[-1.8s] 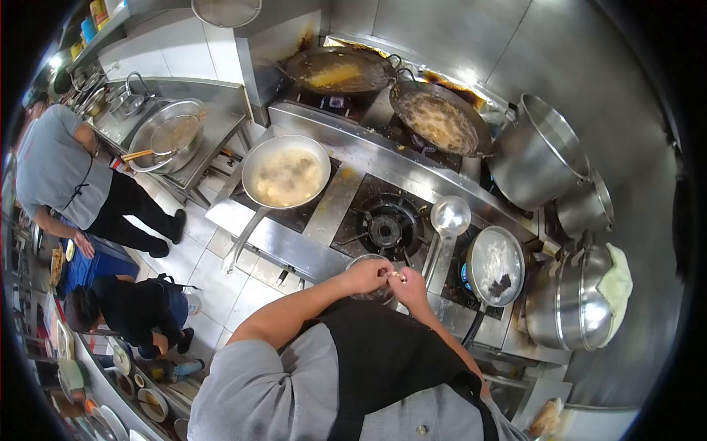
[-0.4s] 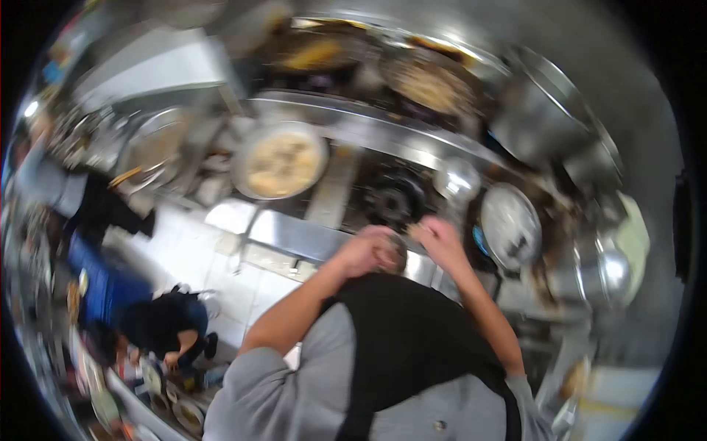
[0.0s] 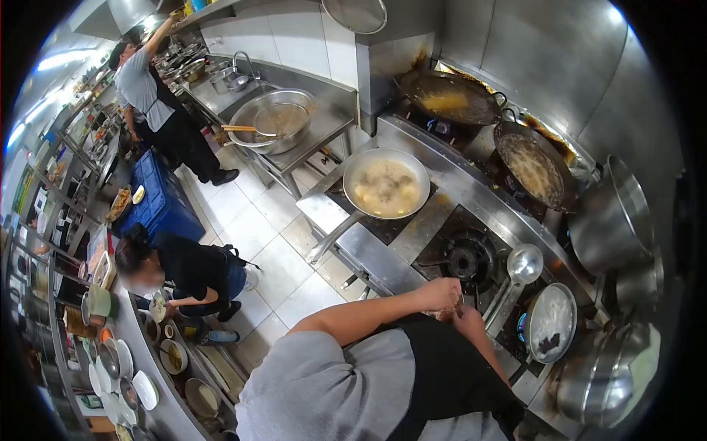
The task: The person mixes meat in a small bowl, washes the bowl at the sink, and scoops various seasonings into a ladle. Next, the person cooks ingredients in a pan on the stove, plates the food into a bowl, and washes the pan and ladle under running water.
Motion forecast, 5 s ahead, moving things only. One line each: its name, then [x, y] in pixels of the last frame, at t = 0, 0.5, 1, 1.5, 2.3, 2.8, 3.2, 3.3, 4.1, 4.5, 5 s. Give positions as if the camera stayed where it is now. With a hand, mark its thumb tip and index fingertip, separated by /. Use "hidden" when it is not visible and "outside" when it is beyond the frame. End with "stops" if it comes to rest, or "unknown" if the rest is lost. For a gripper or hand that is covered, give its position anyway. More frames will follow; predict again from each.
small steel bowl: [446, 302] [444, 302] [444, 300] [433, 306] [437, 309] [435, 310] [438, 307] [443, 304] [469, 300] [469, 291] [464, 292]
raw meat pieces: hidden hidden [443, 311] [443, 305] [460, 305] [443, 313] [442, 313] [451, 310] [478, 304] [486, 291] [469, 298]
left hand: [454, 295]/[456, 292] [454, 308]/[451, 306] [452, 303]/[449, 299] [448, 296]/[447, 297] [474, 286]/[472, 288] [555, 190]/[550, 194] [566, 194]/[567, 186] [544, 239]/[545, 235] [483, 292]/[480, 286] [484, 265]/[489, 269] [490, 261]/[491, 258]
right hand: [454, 312]/[457, 312] [471, 302]/[472, 305] [451, 306]/[452, 307] [450, 311]/[451, 311] [450, 315]/[459, 303] [447, 317]/[451, 321] [447, 317]/[451, 325] [453, 315]/[457, 323] [480, 305]/[487, 313] [480, 296]/[486, 306] [477, 299]/[484, 306]

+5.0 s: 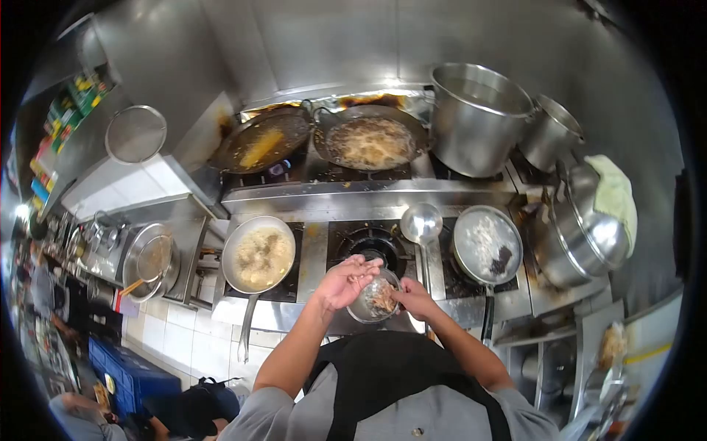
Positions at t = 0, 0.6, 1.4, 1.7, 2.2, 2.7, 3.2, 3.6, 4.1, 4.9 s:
small steel bowl: [373, 297] [372, 299] [382, 293] [379, 279] [382, 277] [377, 280] [382, 283] [384, 286] [387, 290] [389, 283]
raw meat pieces: [382, 298] [383, 300] [392, 296] [390, 281] [390, 275] [389, 273] [387, 281] [392, 284] [393, 288] [395, 281]
left hand: [363, 266]/[362, 263] [365, 244]/[367, 252] [344, 111]/[342, 117] [384, 226]/[384, 221] [386, 271]/[383, 264] [381, 255]/[375, 252] [391, 232]/[384, 250] [370, 144]/[372, 146] [339, 114]/[334, 110] [381, 273]/[381, 272]
right hand: [390, 293]/[401, 293] [390, 299]/[399, 297] [396, 295]/[410, 300] [396, 279]/[408, 283] [397, 279]/[405, 280] [394, 279]/[405, 281] [398, 283]/[409, 285] [402, 289]/[411, 294] [406, 296]/[413, 300] [404, 283]/[415, 287]

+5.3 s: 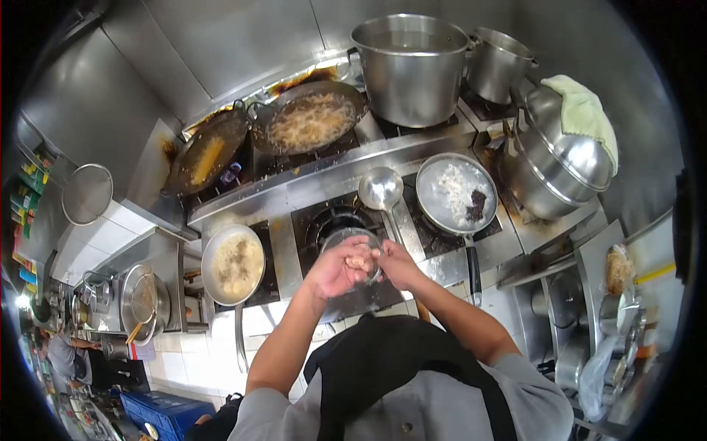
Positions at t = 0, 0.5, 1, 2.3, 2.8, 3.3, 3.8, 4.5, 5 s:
raw meat pieces: [359, 261] [368, 256] [371, 251] [360, 242] [346, 239] [341, 228] hidden hidden hidden
left hand: [360, 245]/[364, 245] [315, 108]/[320, 115] [306, 61]/[303, 56] [362, 245]/[356, 239] [349, 240]/[341, 244] [333, 221]/[332, 219] [343, 196]/[339, 214] [302, 89]/[302, 85] [363, 269]/[362, 265]

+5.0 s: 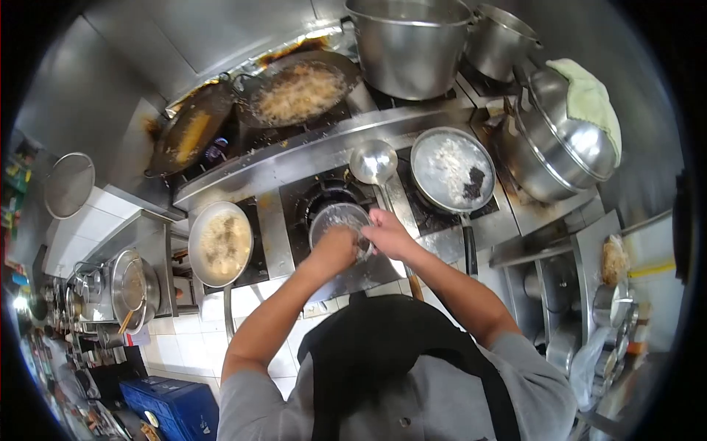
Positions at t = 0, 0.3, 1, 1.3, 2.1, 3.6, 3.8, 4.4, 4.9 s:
small steel bowl: [341, 232] [350, 240] [359, 265] [331, 284] [109, 320] [120, 296] [115, 294] stops
left hand: [355, 248]/[354, 244] [332, 222]/[338, 221] [290, 119]/[311, 118] [282, 357]/[292, 348] [145, 400]/[148, 398] [101, 275]/[106, 275] [102, 278]/[106, 277] [110, 294]/[114, 289] [107, 295]/[110, 294]
right hand: [362, 230]/[373, 230] [371, 236]/[382, 238] [381, 263]/[389, 263] [355, 278]/[360, 275] [103, 307]/[102, 303] [115, 302]/[117, 302] [111, 298]/[114, 299] [113, 294]/[115, 290] [114, 301]/[116, 298]

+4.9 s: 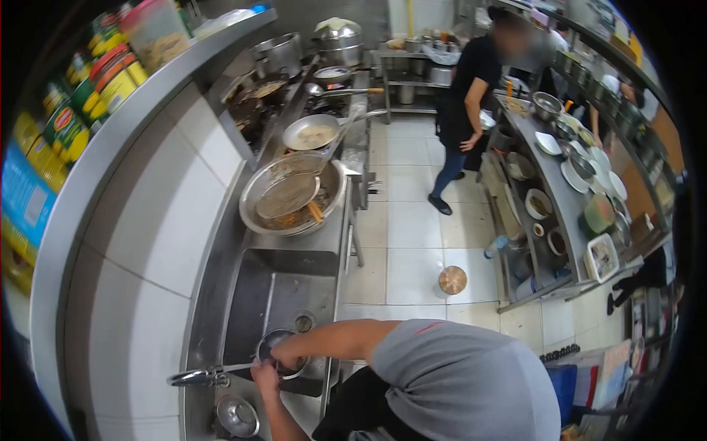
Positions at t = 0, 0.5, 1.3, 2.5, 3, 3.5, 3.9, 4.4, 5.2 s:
small steel bowl: [282, 354] [263, 351] [260, 357] [262, 331] [332, 315] [448, 200] [486, 135] [554, 102] hidden
left hand: [268, 359]/[270, 357] [268, 367]/[256, 361] [261, 354]/[256, 349] [220, 365]/[222, 355] [208, 357]/[210, 357] [323, 237]/[315, 239] [406, 176]/[403, 179] [423, 141]/[421, 144] [402, 112]/[401, 118]
right hand: [286, 362]/[282, 359] [280, 344]/[277, 340] [267, 348]/[259, 342] [275, 328]/[268, 324] [362, 279]/[358, 273] [452, 202]/[456, 209] [492, 143]/[491, 143] [545, 101]/[545, 104] [393, 91]/[391, 90]

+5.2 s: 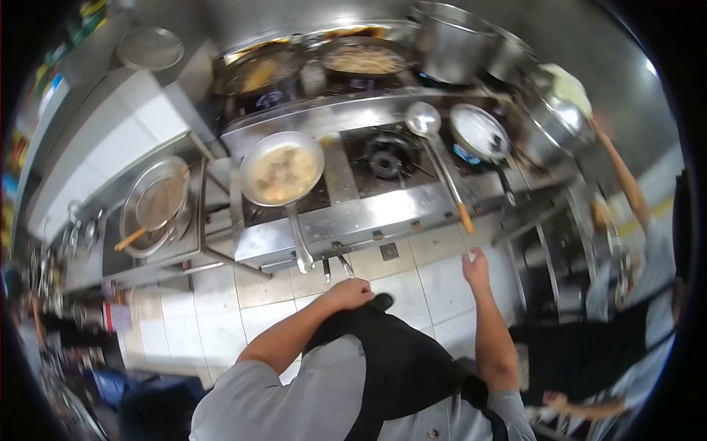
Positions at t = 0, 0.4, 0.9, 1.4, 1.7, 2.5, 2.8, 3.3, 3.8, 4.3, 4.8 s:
steel ladle with wooden handle: [441, 164] [435, 165] [559, 175] [607, 172] [606, 211] [623, 224] [622, 228] [631, 240] [631, 243] [638, 253] [640, 247]
small metal spoon: hidden hidden hidden [622, 301] [620, 300] [625, 294] [626, 301] [643, 293] [633, 313] [648, 308] [649, 307]
left hand: [373, 295]/[367, 294] [428, 237]/[425, 237] [571, 177]/[579, 181] [645, 182]/[639, 182] [642, 191]/[639, 200] [652, 201]/[649, 210] [654, 208]/[652, 219] [658, 226]/[654, 234] [660, 229]/[656, 237] [661, 237]/[656, 245] [660, 226]/[656, 236]
right hand: [461, 256]/[466, 251] [443, 216]/[445, 215] [586, 204]/[576, 207] [624, 310]/[624, 309] [619, 313]/[619, 313] [620, 309]/[619, 310] [621, 313]/[620, 316] [634, 315]/[633, 316] [622, 331]/[621, 332] [634, 328]/[632, 332] [643, 274]/[639, 269]

